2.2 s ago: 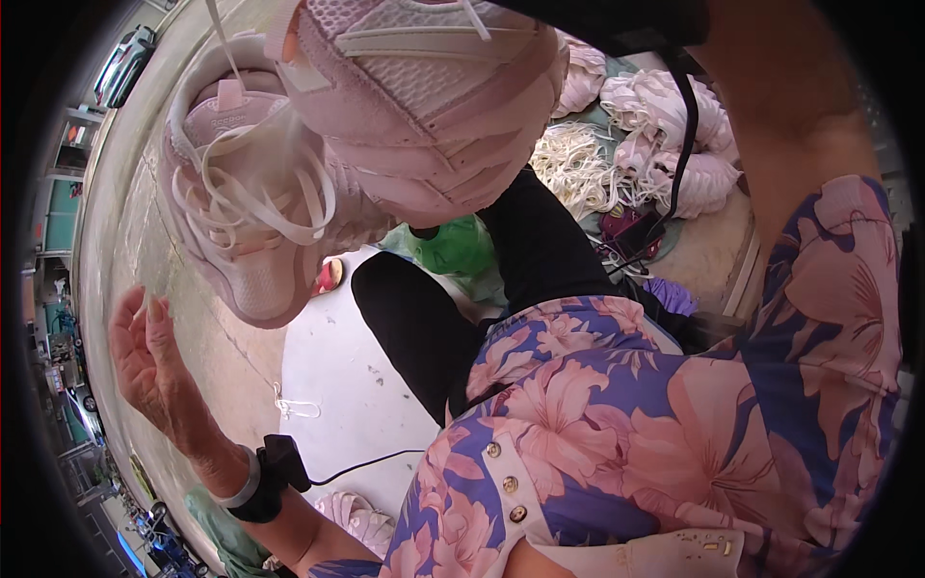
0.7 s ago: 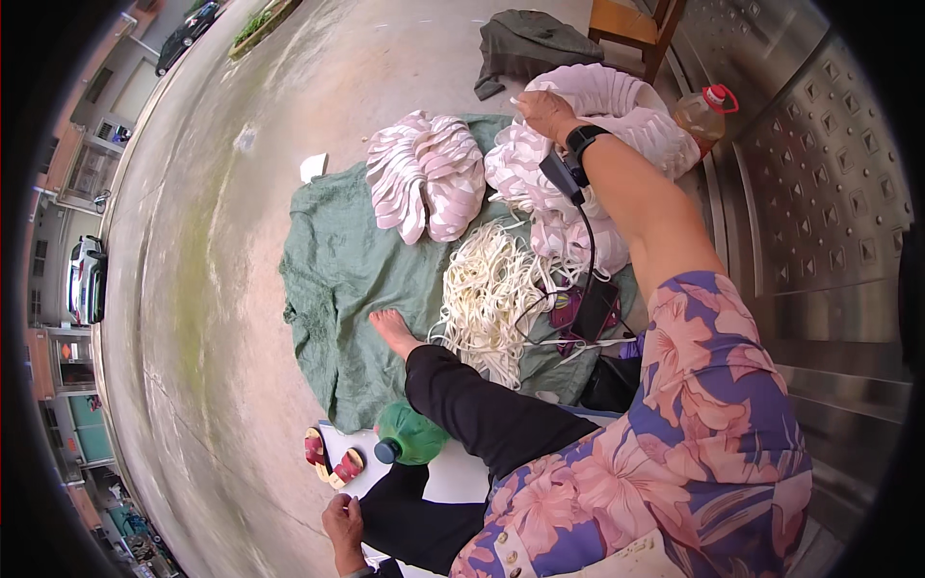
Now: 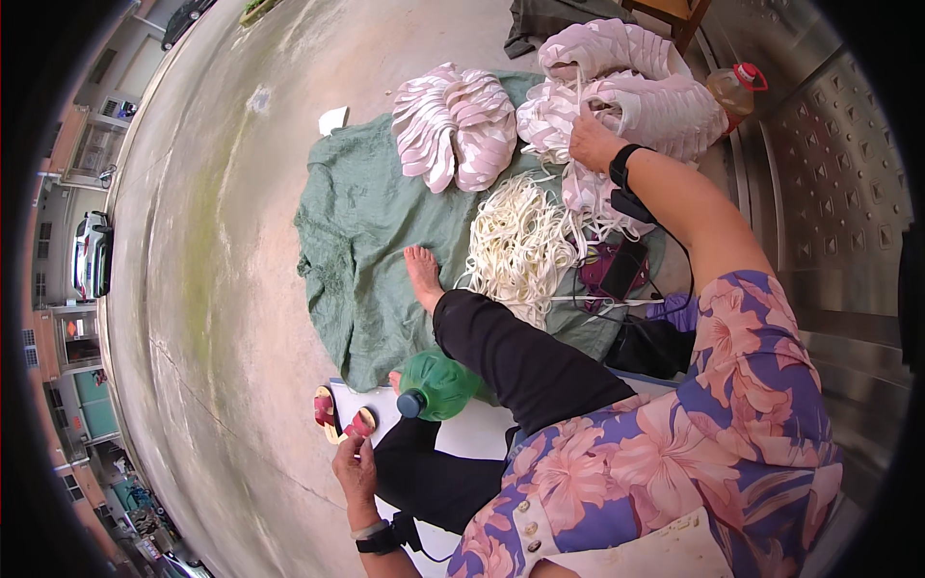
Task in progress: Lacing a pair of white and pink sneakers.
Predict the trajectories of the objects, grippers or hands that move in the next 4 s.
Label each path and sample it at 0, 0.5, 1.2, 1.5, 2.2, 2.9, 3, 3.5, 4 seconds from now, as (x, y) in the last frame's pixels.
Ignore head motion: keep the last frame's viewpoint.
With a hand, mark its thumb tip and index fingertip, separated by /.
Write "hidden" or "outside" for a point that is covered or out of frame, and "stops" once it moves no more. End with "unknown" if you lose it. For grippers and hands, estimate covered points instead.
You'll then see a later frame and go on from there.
bundle of laced pink and white sneaker uppers: (629, 94) (561, 111) stops
bundle of nested unlaced pink and white sneaker uppers: (454, 127) (454, 127) (454, 127) (454, 127) (455, 121) (323, 272) (333, 293) (401, 308) (391, 301)
flat white shoelace: hidden hidden hidden hidden hidden (291, 299) (303, 328) hidden hidden
left hand: (367, 441)/(365, 441) (370, 502)/(377, 506) (399, 377)/(405, 377) (396, 377)/(404, 375) (392, 379)/(402, 379) (410, 484)/(411, 486) (410, 482)/(410, 485) (383, 423)/(379, 426) (389, 336)/(385, 331)
right hand: (585, 149)/(587, 146) (518, 201)/(518, 200) (483, 187)/(477, 184) (500, 156)/(486, 124) (505, 133)/(495, 123) (320, 185)/(328, 197) (335, 218)/(338, 226) (452, 260)/(444, 250) (405, 270)/(410, 259)

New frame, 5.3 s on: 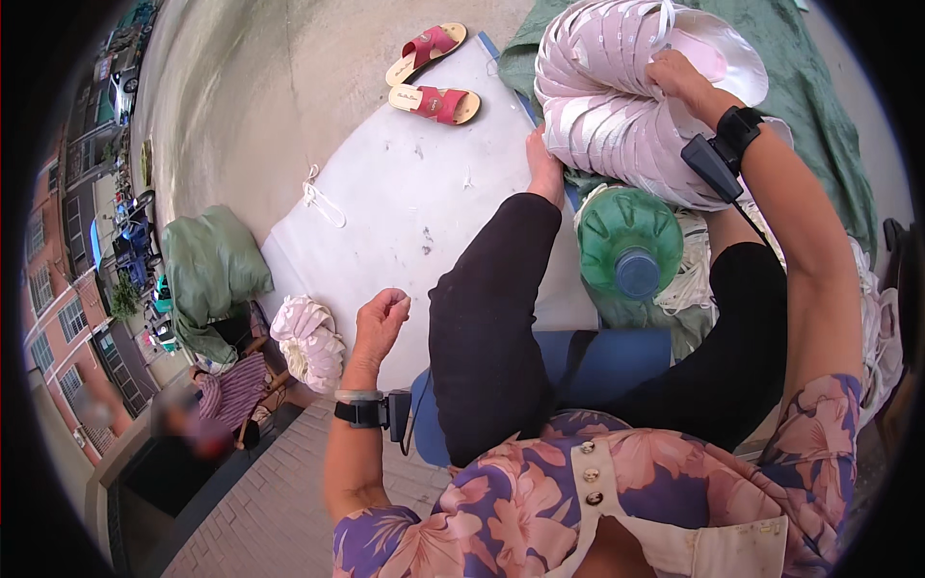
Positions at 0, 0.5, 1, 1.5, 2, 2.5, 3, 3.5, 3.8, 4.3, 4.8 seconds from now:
bundle of nested unlaced pink and white sneaker uppers: (643, 98) (653, 101) (556, 225) (554, 220) (561, 227) (568, 233) (572, 225) (570, 222) stops
flat white shoelace: (663, 36) (622, 68) (549, 132) (545, 135) (537, 202) (532, 232) (529, 216) (537, 218) (538, 221) (535, 200) (524, 209)
left hand: (405, 301)/(406, 303) (395, 406)/(395, 401) (499, 328)/(452, 265) (528, 312)/(489, 255) (559, 311)/(532, 286) (535, 310)/(526, 294) (532, 228)/(523, 216) (545, 224)/(534, 218) (544, 228)/(537, 210) (545, 219)/(541, 220) (532, 218)/(536, 226)
right hand: (647, 79)/(649, 81) (655, 35)/(635, 37) (526, 152)/(534, 152) (535, 179)/(541, 180) (534, 219)/(544, 214) (546, 225)/(541, 224) (573, 242)/(574, 236) (568, 272)/(568, 264) (569, 229)/(563, 220) (543, 205)/(556, 205) (520, 233)/(526, 237)

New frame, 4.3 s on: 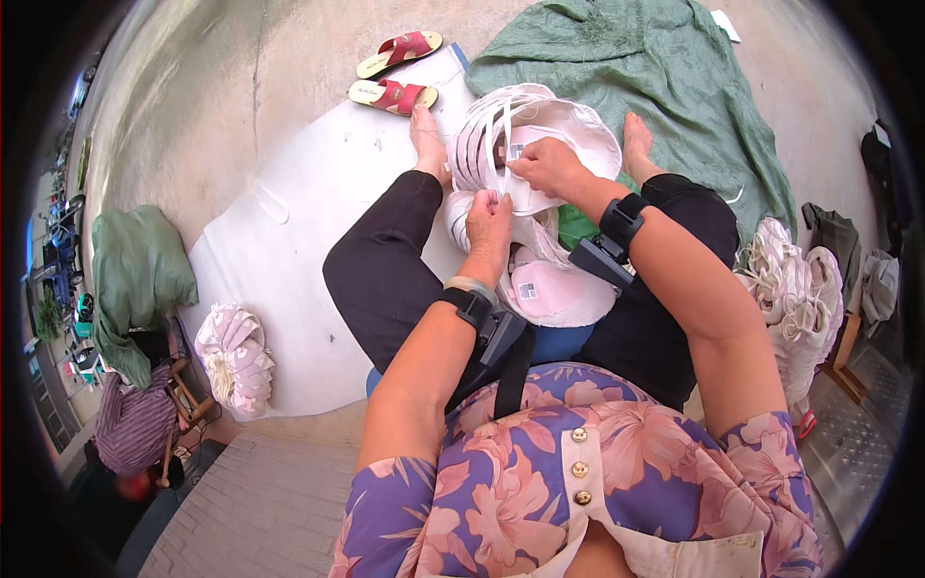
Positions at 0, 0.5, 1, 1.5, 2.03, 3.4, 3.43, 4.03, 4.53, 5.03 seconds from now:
flat white shoelace: (502, 176) (496, 179) (484, 119) (494, 178) (510, 176) (568, 207) (578, 205) (610, 245) (628, 233) (523, 147)
left hand: (508, 197)/(502, 199) (497, 195)/(499, 204) (494, 193)/(500, 199) (499, 191)/(506, 187) (524, 208)/(528, 217) (538, 208)/(547, 233) (535, 206)/(544, 232) (570, 182)/(566, 191) (598, 218)/(592, 199) (555, 136)/(560, 172)
right hand: (514, 175)/(523, 180) (503, 187)/(504, 196) (544, 97)/(525, 107) (517, 200)/(503, 191) (517, 146)/(519, 157) (589, 200)/(566, 208) (599, 192)/(576, 202) (596, 313)/(576, 308) (564, 299)/(540, 303) (567, 149)/(542, 127)

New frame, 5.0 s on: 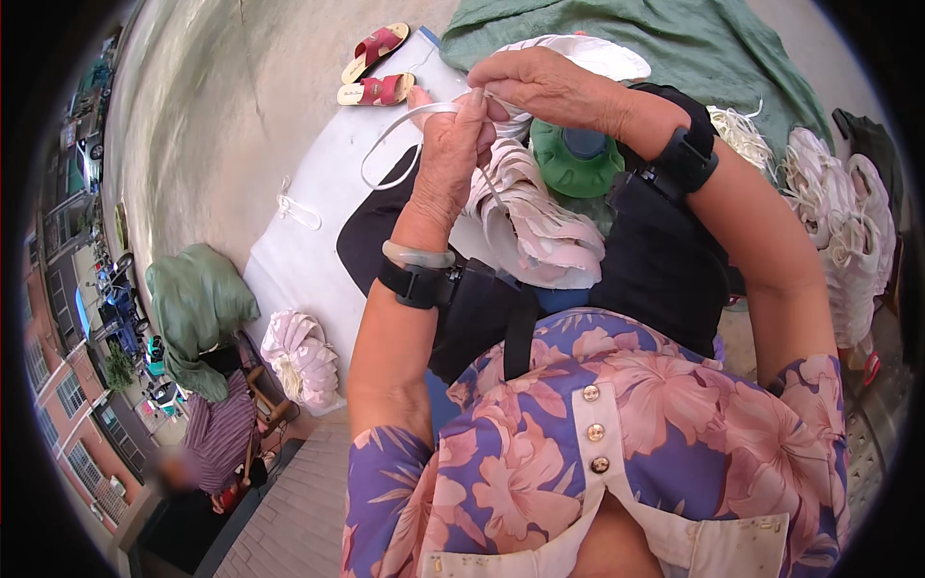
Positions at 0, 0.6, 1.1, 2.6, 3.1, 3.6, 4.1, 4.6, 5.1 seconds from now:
flat white shoelace: (455, 110) (484, 85) (491, 83) (506, 49) (497, 49) (494, 55) (490, 69) (467, 92) (471, 95)
left hand: (479, 89)/(504, 121) (487, 56)/(512, 94) (476, 55)/(504, 86) (500, 47)/(525, 64) (495, 48)/(504, 47) (482, 54)/(491, 56) (474, 67)/(482, 67) (471, 99)/(470, 94) (489, 93)/(484, 86)
right hand: (495, 97)/(472, 85) (497, 62)/(490, 82) (492, 72)/(478, 72) (523, 9)/(520, 14) (517, 21)/(508, 25) (513, 18)/(507, 26) (503, 23)/(496, 39) (472, 71)/(512, 99) (472, 80)/(484, 95)

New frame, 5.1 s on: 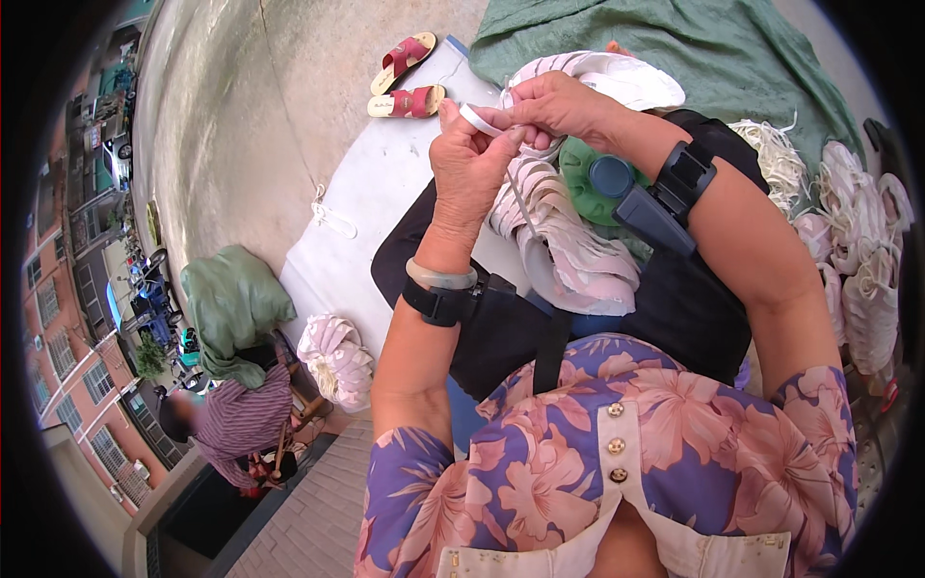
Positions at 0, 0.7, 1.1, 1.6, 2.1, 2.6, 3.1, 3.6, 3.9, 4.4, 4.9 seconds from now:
flat white shoelace: (499, 130) (489, 121) (484, 118) (494, 126) (482, 142) (488, 144) (487, 136) (494, 135) (489, 137) (497, 139) (507, 133)
left hand: (518, 130)/(512, 122) (470, 112)/(489, 106) (469, 111)/(477, 113) (501, 133)/(506, 137) (466, 127)/(466, 132) (483, 144)/(476, 137) (481, 139)/(482, 120) (479, 131)/(476, 124) (479, 138)/(474, 129) (491, 134)/(488, 133) (497, 136)/(490, 141)
right hand: (499, 113)/(512, 128) (487, 95)/(485, 100) (491, 111)/(485, 101) (496, 124)/(500, 122) (499, 139)/(502, 146) (498, 139)/(481, 138) (499, 140)/(500, 144) (493, 124)/(489, 134) (494, 132)/(488, 141) (503, 130)/(489, 136) (511, 104)/(508, 96)

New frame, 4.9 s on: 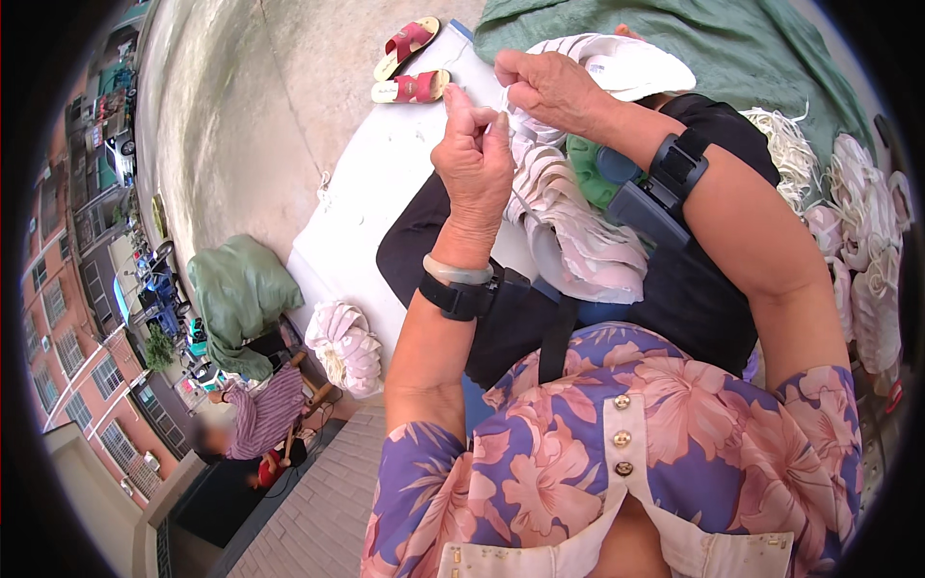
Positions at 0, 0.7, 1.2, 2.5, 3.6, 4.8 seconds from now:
bundle of nested unlaced pink and white sneaker uppers: (542, 166) (542, 166) (542, 166) (519, 116) (437, 340) (489, 185)
flat white shoelace: (513, 118) (533, 147) (559, 144) (513, 63) (518, 271) (543, 179)
left hand: (503, 121)/(495, 126) (532, 172)/(532, 173) (550, 200)/(548, 162) (389, 68)/(377, 80) (441, 248)/(427, 246) (433, 182)/(442, 179)
right hand: (517, 89)/(514, 80) (523, 80)/(523, 80) (519, 72)/(526, 68) (544, 90)/(541, 77) (545, 317)/(545, 285) (606, 217)/(589, 182)

